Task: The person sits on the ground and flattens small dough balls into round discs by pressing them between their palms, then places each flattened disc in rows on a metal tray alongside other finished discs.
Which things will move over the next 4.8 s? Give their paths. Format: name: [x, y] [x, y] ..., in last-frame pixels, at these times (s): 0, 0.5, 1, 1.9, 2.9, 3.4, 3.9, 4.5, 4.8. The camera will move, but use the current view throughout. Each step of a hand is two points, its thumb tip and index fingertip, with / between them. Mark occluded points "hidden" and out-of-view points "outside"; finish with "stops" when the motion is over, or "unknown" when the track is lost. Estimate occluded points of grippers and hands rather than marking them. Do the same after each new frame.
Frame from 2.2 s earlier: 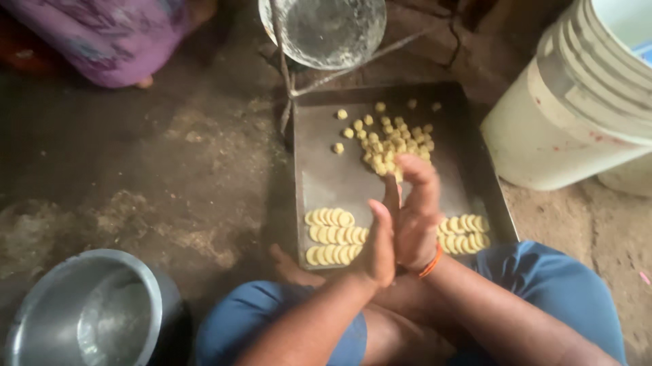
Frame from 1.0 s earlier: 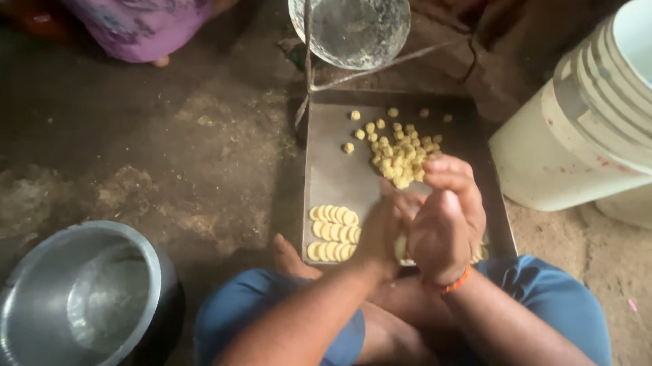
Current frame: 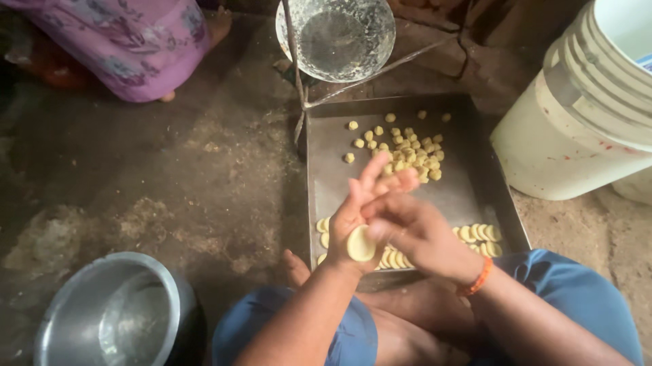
yellow dough piece: [361, 244] hidden hidden hidden [363, 229] stops
left hand: [343, 188]/[384, 166] [350, 173]/[342, 161] [363, 174]/[347, 159] [367, 173]/[383, 168] [389, 199]/[396, 177] [391, 221]/[410, 179] [401, 226]/[416, 185] [375, 206]/[423, 193] [390, 201]/[424, 198]
right hand: [376, 233]/[373, 220] [367, 226]/[364, 221] [435, 155]/[436, 142] [380, 209]/[381, 192] [397, 185]/[386, 165] [419, 217]/[410, 141] [415, 218]/[421, 164] [452, 262]/[390, 204] [463, 228]/[408, 189]

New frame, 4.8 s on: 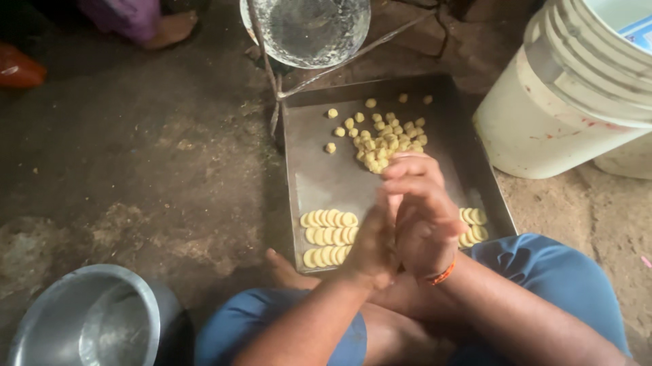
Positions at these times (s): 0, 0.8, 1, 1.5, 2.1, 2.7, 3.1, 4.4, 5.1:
yellow dough piece: hidden [393, 250] [392, 255] [389, 264] [354, 201] hidden hidden hidden hidden
left hand: [372, 191]/[407, 185] [362, 186]/[414, 196] [361, 204]/[421, 184] [369, 202]/[432, 187] [313, 160]/[312, 147] [351, 169]/[342, 159] [357, 172]/[347, 161] [335, 200]/[363, 167] [339, 202]/[370, 176]
right hand: [446, 221]/[387, 180] [421, 221]/[395, 198] [469, 304]/[393, 231] [471, 243]/[404, 203] [354, 207]/[355, 201] [399, 143]/[406, 131] [390, 180]/[387, 172] [361, 203]/[376, 143] [425, 209]/[376, 161]

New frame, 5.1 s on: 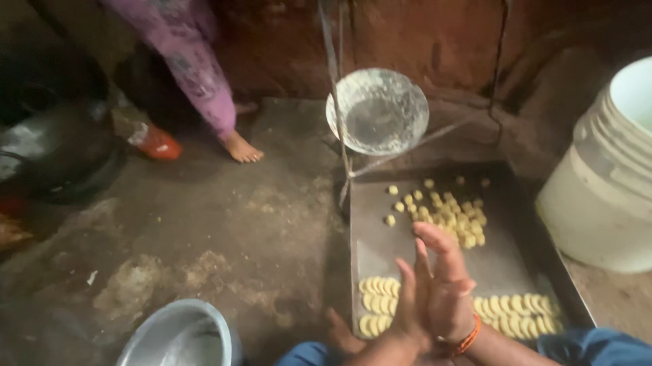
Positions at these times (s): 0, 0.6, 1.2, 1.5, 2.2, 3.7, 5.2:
yellow dough piece: hidden hidden [395, 283] [437, 318] [432, 329] [421, 291] [421, 291]
left hand: [398, 272]/[428, 251] [420, 263]/[464, 255] [363, 230]/[400, 229] [410, 257]/[451, 260] [397, 263]/[461, 262] [415, 244]/[410, 234] [438, 269]/[448, 240]
right hand: [481, 285]/[433, 237] [494, 278]/[434, 242] [405, 284]/[395, 254] [479, 282]/[438, 262] [483, 265]/[432, 267] [435, 250]/[430, 234] [443, 249]/[424, 224]

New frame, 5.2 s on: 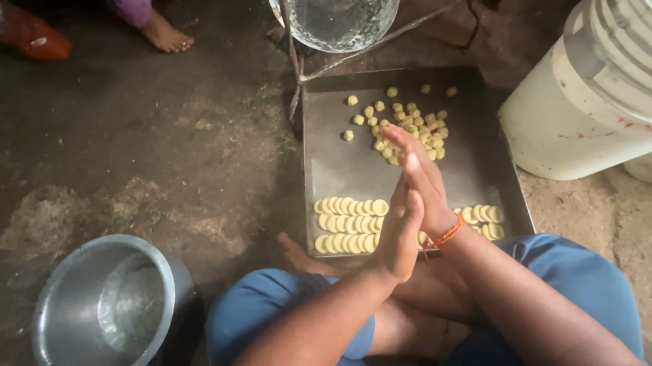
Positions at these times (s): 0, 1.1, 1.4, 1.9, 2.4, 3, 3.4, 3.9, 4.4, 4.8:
yellow dough piece: hidden hidden hidden [382, 208] [373, 224] [401, 260] [363, 226] [391, 200] stops
left hand: [403, 186]/[414, 152] [388, 190]/[418, 165] [382, 196]/[419, 176] [368, 168]/[402, 160] [348, 163]/[391, 170] [379, 200]/[426, 180] [334, 161]/[405, 148] [352, 156]/[350, 145] [363, 157]/[360, 148] [349, 157]/[358, 151]
right hand: [408, 162]/[388, 135] [450, 195]/[419, 144] [438, 267]/[393, 180] [383, 191]/[377, 173] [387, 219]/[373, 197] [491, 299]/[413, 219] [388, 191]/[376, 187] [388, 201]/[387, 197] [426, 177]/[428, 175] [375, 201]/[369, 187]

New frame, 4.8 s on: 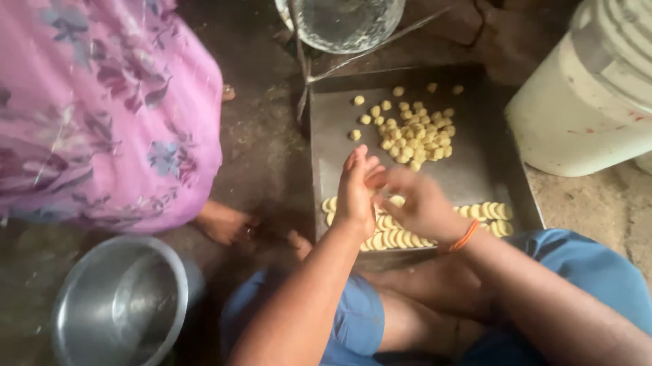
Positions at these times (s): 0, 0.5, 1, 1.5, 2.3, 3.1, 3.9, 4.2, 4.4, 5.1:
yellow dough piece: hidden hidden hidden hidden [386, 202] [410, 254] [373, 225] [396, 185] [404, 202] [408, 203]
left hand: [356, 156]/[365, 151] [386, 189]/[382, 132] [380, 193]/[405, 159] [378, 200]/[411, 178] [370, 171]/[397, 153] [385, 193]/[441, 179] [343, 164]/[407, 150] [347, 160]/[350, 150] [368, 162]/[368, 152] [391, 164]/[377, 152]
right hand: [383, 200]/[377, 186] [408, 216]/[383, 148] [402, 210]/[390, 160] [478, 217]/[409, 162] [399, 190]/[390, 167] [475, 263]/[419, 204] [393, 203]/[383, 197] [393, 197]/[389, 190] [401, 200]/[399, 198] [450, 157]/[445, 141]

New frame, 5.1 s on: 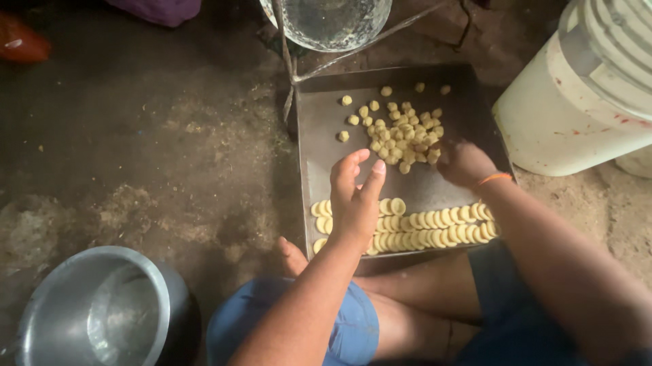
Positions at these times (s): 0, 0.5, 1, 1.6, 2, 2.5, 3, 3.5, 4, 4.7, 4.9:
yellow dough piece: hidden hidden [372, 171] hidden hidden hidden hidden [367, 202] [382, 229] [411, 260] [397, 247]
left hand: [381, 166]/[366, 153] [380, 167]/[367, 155] [363, 160]/[375, 159] [366, 202]/[390, 167] [367, 198]/[400, 164] [426, 222]/[407, 175] [381, 212]/[402, 141] [332, 169]/[377, 151] [366, 170]/[395, 182] [391, 195]/[420, 175] [372, 183]/[433, 179]
right hand: [437, 158]/[431, 141] [441, 148]/[438, 149] [370, 186]/[374, 175] [367, 207]/[371, 157] [392, 228]/[389, 145] [406, 247]/[393, 169] [428, 252]/[387, 172] [379, 188]/[372, 173] [390, 209]/[378, 195] [497, 295]/[426, 207] [468, 212]/[410, 180]

